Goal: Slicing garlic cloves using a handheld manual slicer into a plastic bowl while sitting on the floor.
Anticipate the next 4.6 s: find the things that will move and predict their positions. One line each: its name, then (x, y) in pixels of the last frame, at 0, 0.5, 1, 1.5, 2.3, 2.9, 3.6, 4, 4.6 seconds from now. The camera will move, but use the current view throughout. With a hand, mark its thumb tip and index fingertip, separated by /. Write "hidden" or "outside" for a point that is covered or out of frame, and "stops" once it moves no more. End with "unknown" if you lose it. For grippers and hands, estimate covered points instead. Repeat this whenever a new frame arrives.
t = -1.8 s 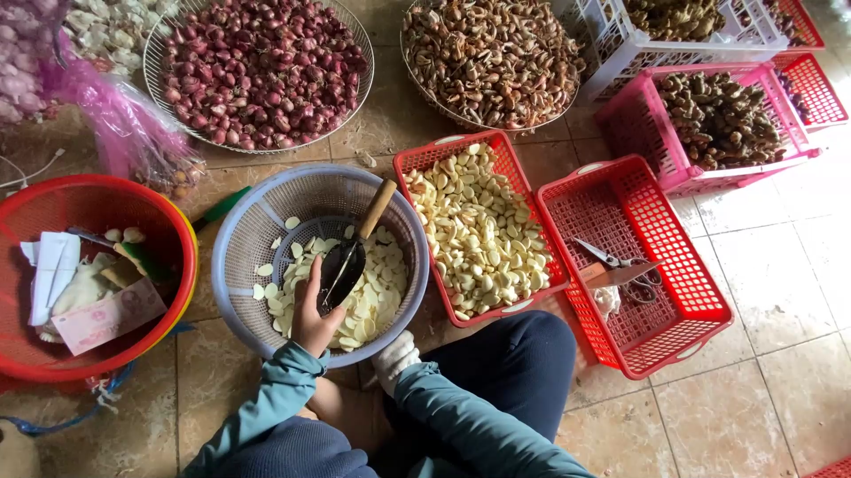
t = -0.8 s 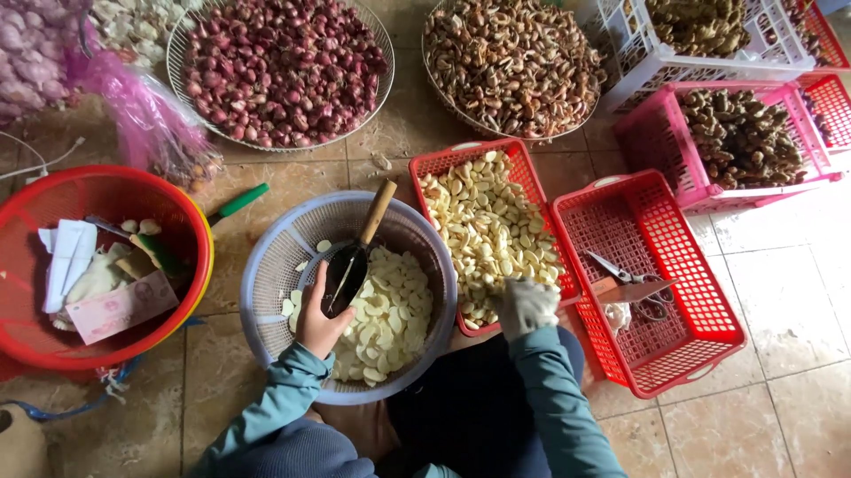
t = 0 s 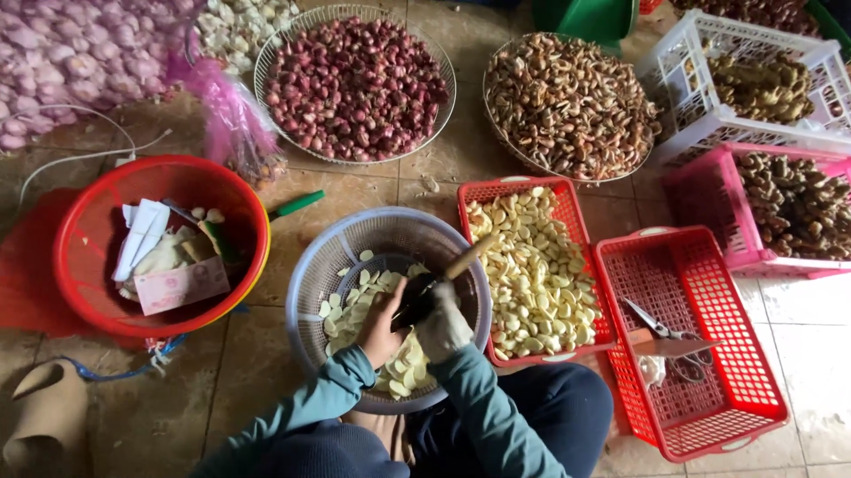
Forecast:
black slicer with wooden handle: (433, 283) (421, 275) (417, 274) (421, 277) (420, 274) (400, 261) (435, 283) stops
left hand: (407, 327)/(401, 276) (387, 323)/(391, 269) (385, 323)/(387, 270) (388, 325)/(394, 270) (385, 325)/(389, 269) (386, 315)/(371, 261) (394, 330)/(404, 276) stops
right hand: (441, 278)/(426, 281) (412, 281)/(411, 293) (419, 277)/(410, 277) (419, 274)/(411, 273) (411, 289)/(412, 296) (551, 301)/(557, 299) (426, 284)/(422, 289) (424, 280)/(422, 293) (430, 274)/(428, 296)

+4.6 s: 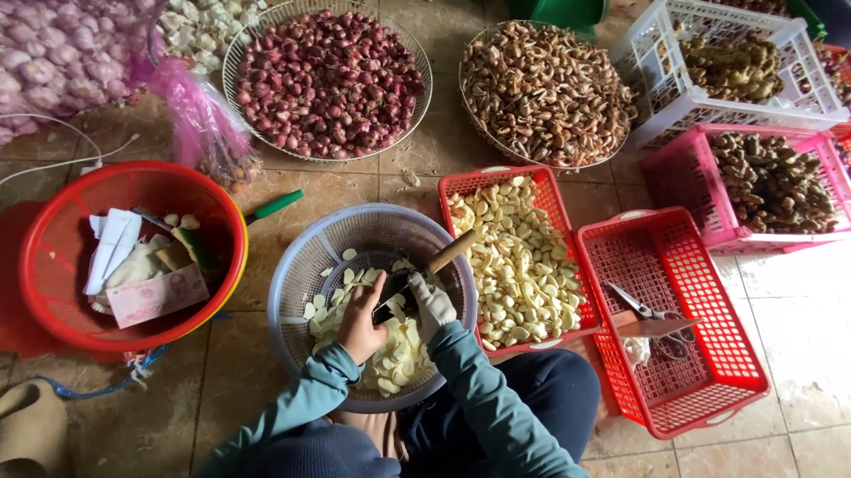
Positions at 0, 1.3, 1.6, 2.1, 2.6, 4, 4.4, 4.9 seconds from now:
black slicer with wooden handle: (415, 281) (386, 260) (450, 299) (419, 285) (385, 264) (408, 290) (406, 282) (395, 269)
left hand: (379, 327)/(385, 273) (377, 315)/(356, 262) (418, 343)/(422, 285) (383, 332)/(389, 277) (361, 315)/(353, 262) (375, 333)/(379, 279) (373, 330)/(377, 275) (369, 319)/(361, 267)
right hand: (415, 272)/(415, 294) (562, 305)/(573, 302) (469, 290)/(458, 285) (417, 306)/(416, 297) (383, 325)/(390, 300) (409, 279)/(402, 285) (401, 279)/(399, 288) (400, 285)/(391, 287)

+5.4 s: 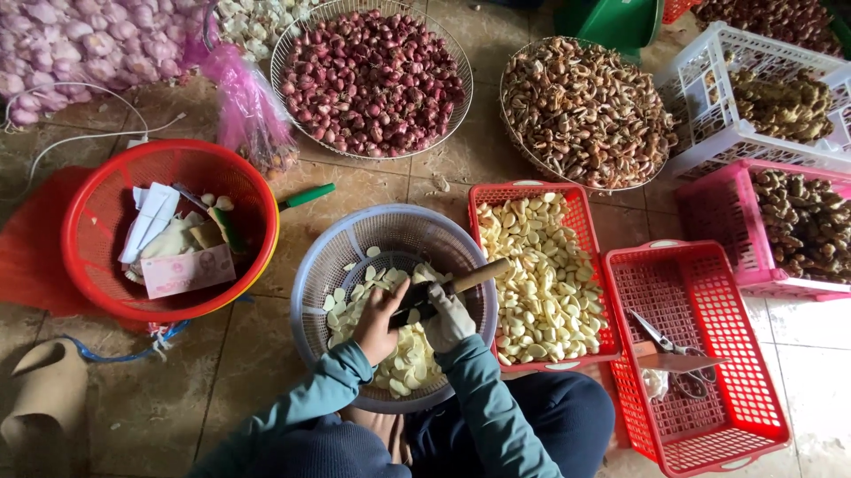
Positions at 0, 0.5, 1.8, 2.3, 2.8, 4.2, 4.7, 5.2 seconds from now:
black slicer with wooden handle: (436, 293) (429, 290) (436, 290) (438, 288) (433, 289) (432, 290) (424, 278) (405, 273)
left hand: (395, 330)/(409, 281) (390, 326)/(400, 275) (399, 332)/(406, 279) (397, 331)/(408, 278) (396, 333)/(405, 278) (395, 333)/(406, 280) (385, 333)/(389, 271) (391, 322)/(374, 269)
right hand: (434, 286)/(429, 285) (430, 285)/(424, 287) (431, 288)/(434, 282) (433, 286)/(438, 293) (438, 284)/(423, 288) (429, 279)/(425, 290) (401, 327)/(414, 289) (547, 290)/(550, 292)

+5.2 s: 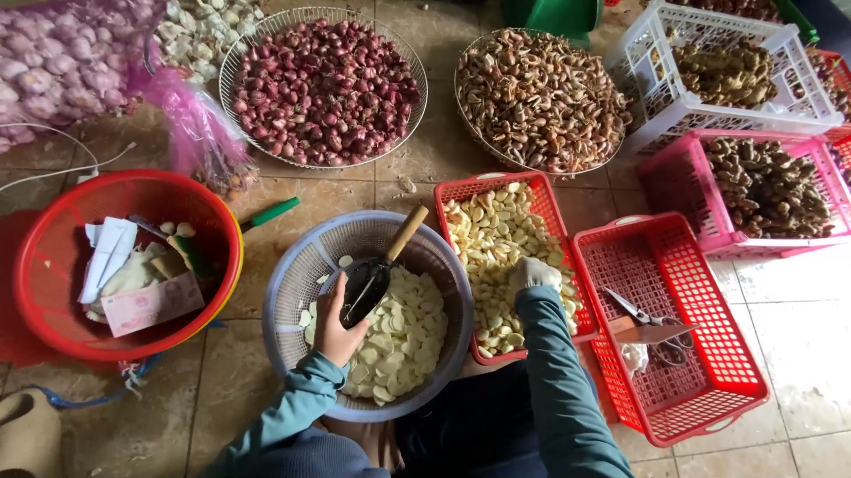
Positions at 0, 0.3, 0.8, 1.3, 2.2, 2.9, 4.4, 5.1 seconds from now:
black slicer with wooden handle: (376, 275) (394, 279) (405, 284) (407, 285) (400, 285) (395, 288) (415, 282) (403, 280)
left hand: (368, 325)/(344, 275) (385, 327)/(368, 276) (386, 331)/(376, 279) (375, 333)/(377, 278) (367, 333)/(368, 277) (363, 336)/(356, 275) (389, 325)/(384, 275) (376, 329)/(376, 274)
right hand: (520, 273)/(524, 275) (499, 261)/(496, 256) (402, 280)/(399, 280) (394, 285)/(395, 292) (394, 278)/(397, 296) (419, 282)/(425, 252) (414, 283)/(409, 283) (403, 297)/(397, 290)

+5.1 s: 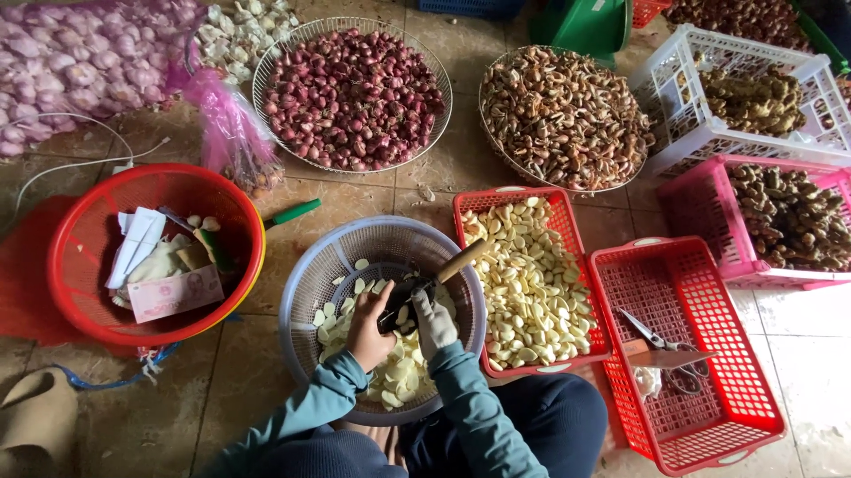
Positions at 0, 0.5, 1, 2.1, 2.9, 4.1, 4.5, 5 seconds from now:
black slicer with wooden handle: (420, 289) (424, 290) (412, 289) (413, 289) (415, 292) (404, 285) (401, 279) (420, 291)
left hand: (389, 336)/(394, 281) (391, 336)/(395, 283) (383, 341)/(381, 280) (399, 337)/(388, 285) (383, 336)/(388, 283) (379, 339)/(376, 280) (377, 329)/(372, 274) (396, 339)/(396, 283)
right hand: (419, 307)/(413, 299) (418, 288)/(414, 299) (397, 339)/(416, 295) (420, 308)/(416, 285) (412, 301)/(407, 306) (423, 315)/(434, 279) (523, 277)/(523, 284) (433, 305)/(426, 302)

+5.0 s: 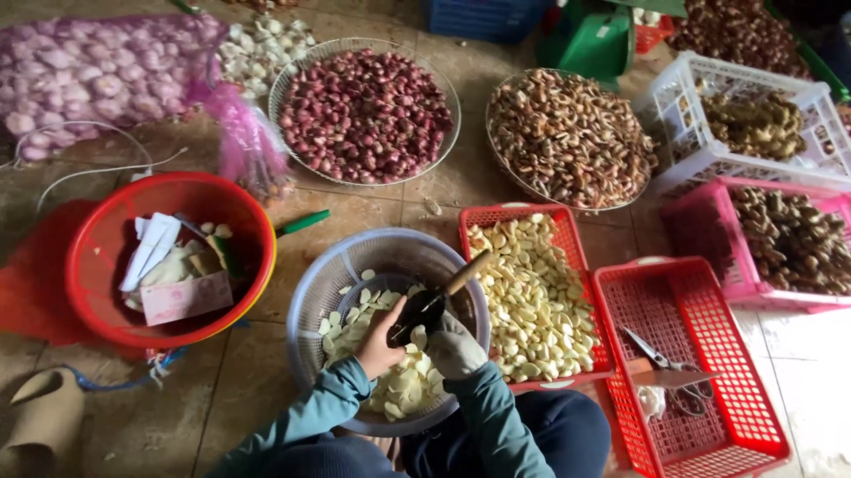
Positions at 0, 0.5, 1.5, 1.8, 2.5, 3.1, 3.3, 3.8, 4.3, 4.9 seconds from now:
black slicer with wooden handle: (429, 303) (434, 300) (430, 297) (409, 287) (432, 297) stops
left hand: (404, 350)/(406, 294) (398, 350)/(406, 294) (393, 346)/(402, 291) (386, 344)/(380, 280) (413, 346)/(404, 290) (398, 345)/(403, 290) stops
right hand: (441, 317)/(435, 314) (427, 305)/(423, 308) (420, 304)/(420, 320) (496, 295)/(492, 277) (497, 290)/(488, 283) (427, 297)/(422, 320) (426, 303)/(418, 324) (427, 301)/(421, 304) (429, 298)/(422, 314) (431, 308)/(429, 333)

